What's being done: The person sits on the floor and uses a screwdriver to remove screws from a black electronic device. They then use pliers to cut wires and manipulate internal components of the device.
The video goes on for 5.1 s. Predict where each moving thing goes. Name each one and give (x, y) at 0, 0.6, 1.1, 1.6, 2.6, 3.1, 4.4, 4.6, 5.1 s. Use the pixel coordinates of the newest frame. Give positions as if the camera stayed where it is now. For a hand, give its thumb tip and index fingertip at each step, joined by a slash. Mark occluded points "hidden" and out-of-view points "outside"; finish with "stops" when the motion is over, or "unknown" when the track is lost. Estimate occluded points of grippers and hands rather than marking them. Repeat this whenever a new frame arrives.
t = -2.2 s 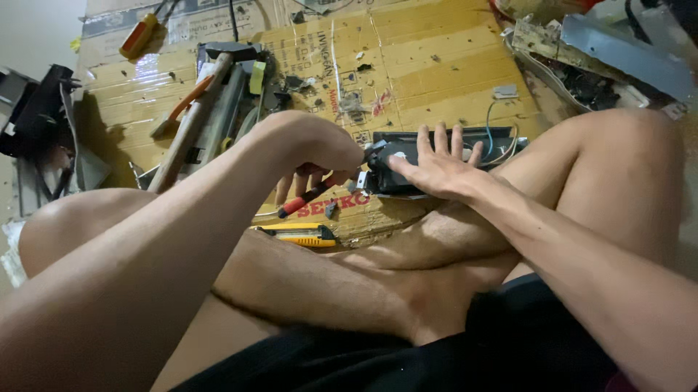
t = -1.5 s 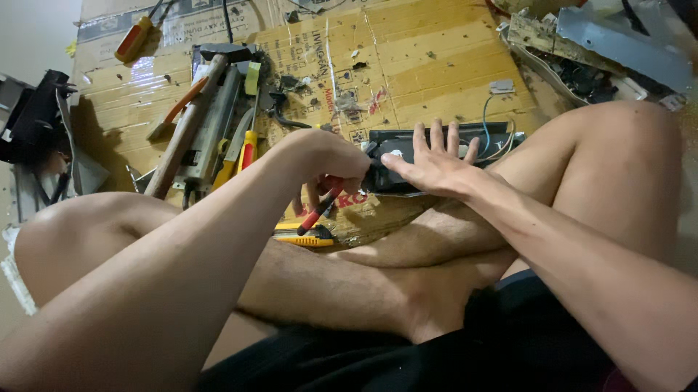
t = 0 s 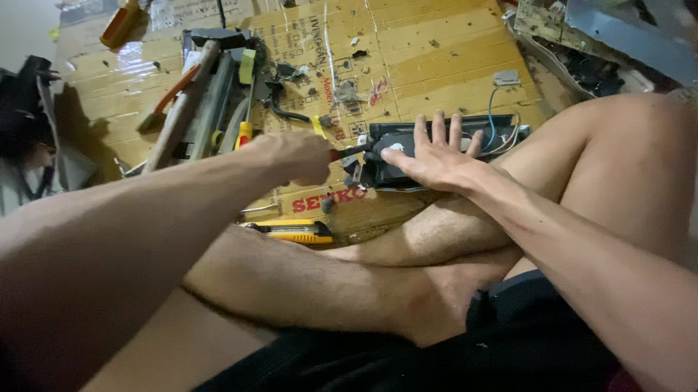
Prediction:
black electronic device with wires: (438, 152) (438, 152) (440, 153) (432, 154) (417, 131) (421, 128) (430, 134) stops
red and black pliers: (336, 156) (337, 158) (330, 165) (221, 200) (228, 187) (259, 159) (260, 189) (288, 182) (288, 182)
yellow utility knife: (288, 231) (288, 231) (288, 231) (288, 231) (280, 197) (277, 199) (299, 248) (320, 249) (320, 249)
left hand: (319, 170)/(309, 175) (327, 182)/(313, 190) (330, 180)/(314, 186) (242, 177)/(244, 176) (269, 187)/(262, 194) (259, 160)/(247, 153) (265, 166)/(253, 168) (285, 189)/(285, 186) (249, 192)/(242, 195)
right hand: (382, 144)/(422, 118) (379, 147)/(422, 118) (379, 148)/(423, 119) (404, 191)/(407, 120) (392, 157)/(407, 112) (404, 160)/(400, 109) stops

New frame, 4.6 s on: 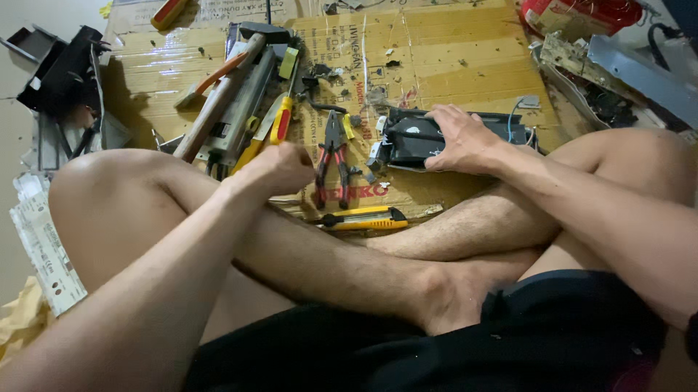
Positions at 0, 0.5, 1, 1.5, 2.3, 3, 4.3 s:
small thin screwdriver: hidden hidden hidden hidden (389, 159) (392, 161) (384, 181)
left hand: (313, 176)/(311, 174) (279, 175)/(269, 179) (344, 146)/(340, 152) (398, 161)/(391, 162) (399, 180)/(396, 172) (396, 163)/(387, 177) (387, 168)/(383, 188)
right hand: (428, 166)/(428, 115) (427, 165)/(428, 115) (426, 164)/(431, 119) (425, 163)/(430, 120) (424, 164)/(435, 123) (427, 144)/(439, 111) (435, 167)/(434, 123)

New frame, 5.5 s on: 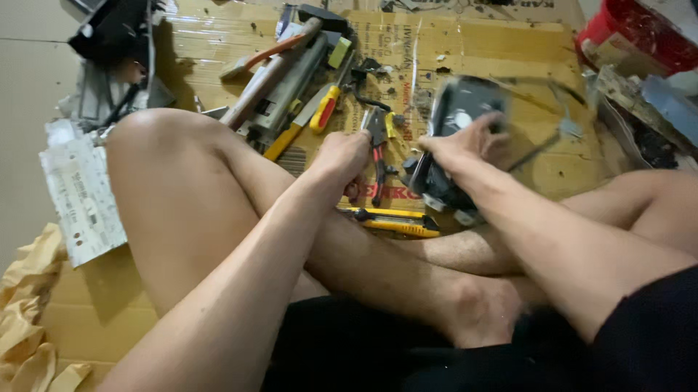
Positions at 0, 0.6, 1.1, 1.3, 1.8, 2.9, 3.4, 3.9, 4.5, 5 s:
black electronic device with wires: (462, 144) (490, 151) (507, 175) (505, 184) (512, 183) (494, 185) (498, 193) (505, 187) stops
small thin screwdriver: (364, 126) (384, 139) hidden hidden hidden hidden (441, 171) stops
left hand: (365, 139)/(369, 161) (380, 156)/(377, 164) (431, 140)/(415, 148) (443, 155)/(430, 166) (452, 146)/(442, 152) (476, 199)/(451, 189) (434, 182)/(434, 185) (427, 167)/(423, 171) (430, 165)/(423, 170) (430, 172)/(422, 173)
right hand: (416, 142)/(496, 114) (504, 189)/(482, 111) (463, 215)/(476, 148) (461, 221)/(477, 160) (466, 219)/(478, 145) (506, 123)/(500, 132) (448, 164)/(442, 155) (451, 150)/(449, 151) (453, 144)/(452, 146) (440, 158)/(442, 152)

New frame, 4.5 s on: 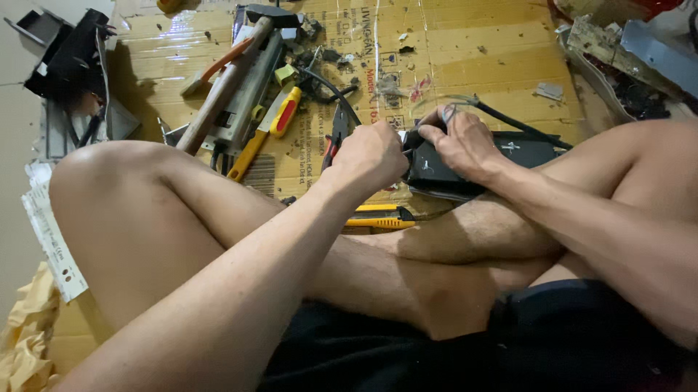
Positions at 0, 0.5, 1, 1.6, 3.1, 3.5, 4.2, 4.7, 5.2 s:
left hand: (393, 156)/(390, 161) (396, 162)/(390, 163) (395, 159)/(389, 167) (394, 161)/(399, 162) (407, 164)/(408, 170) (421, 170)/(414, 176) (410, 154)/(405, 157) (421, 115)/(422, 125) (409, 165)/(407, 169)
right hand: (420, 128)/(421, 129) (409, 144)/(412, 137) (409, 135)/(416, 133) (406, 139)/(412, 135) (424, 171)/(439, 131) (427, 166)/(443, 129) (425, 170)/(445, 129) (415, 169)/(443, 131) (423, 175)/(450, 133)

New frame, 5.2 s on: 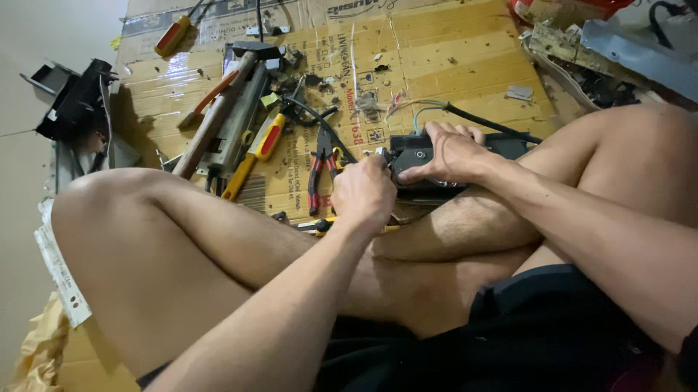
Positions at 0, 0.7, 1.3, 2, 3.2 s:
left hand: (384, 171)/(384, 175) (390, 172)/(388, 167) (392, 143)/(383, 146) (380, 165)/(384, 166) (392, 132)/(395, 142)

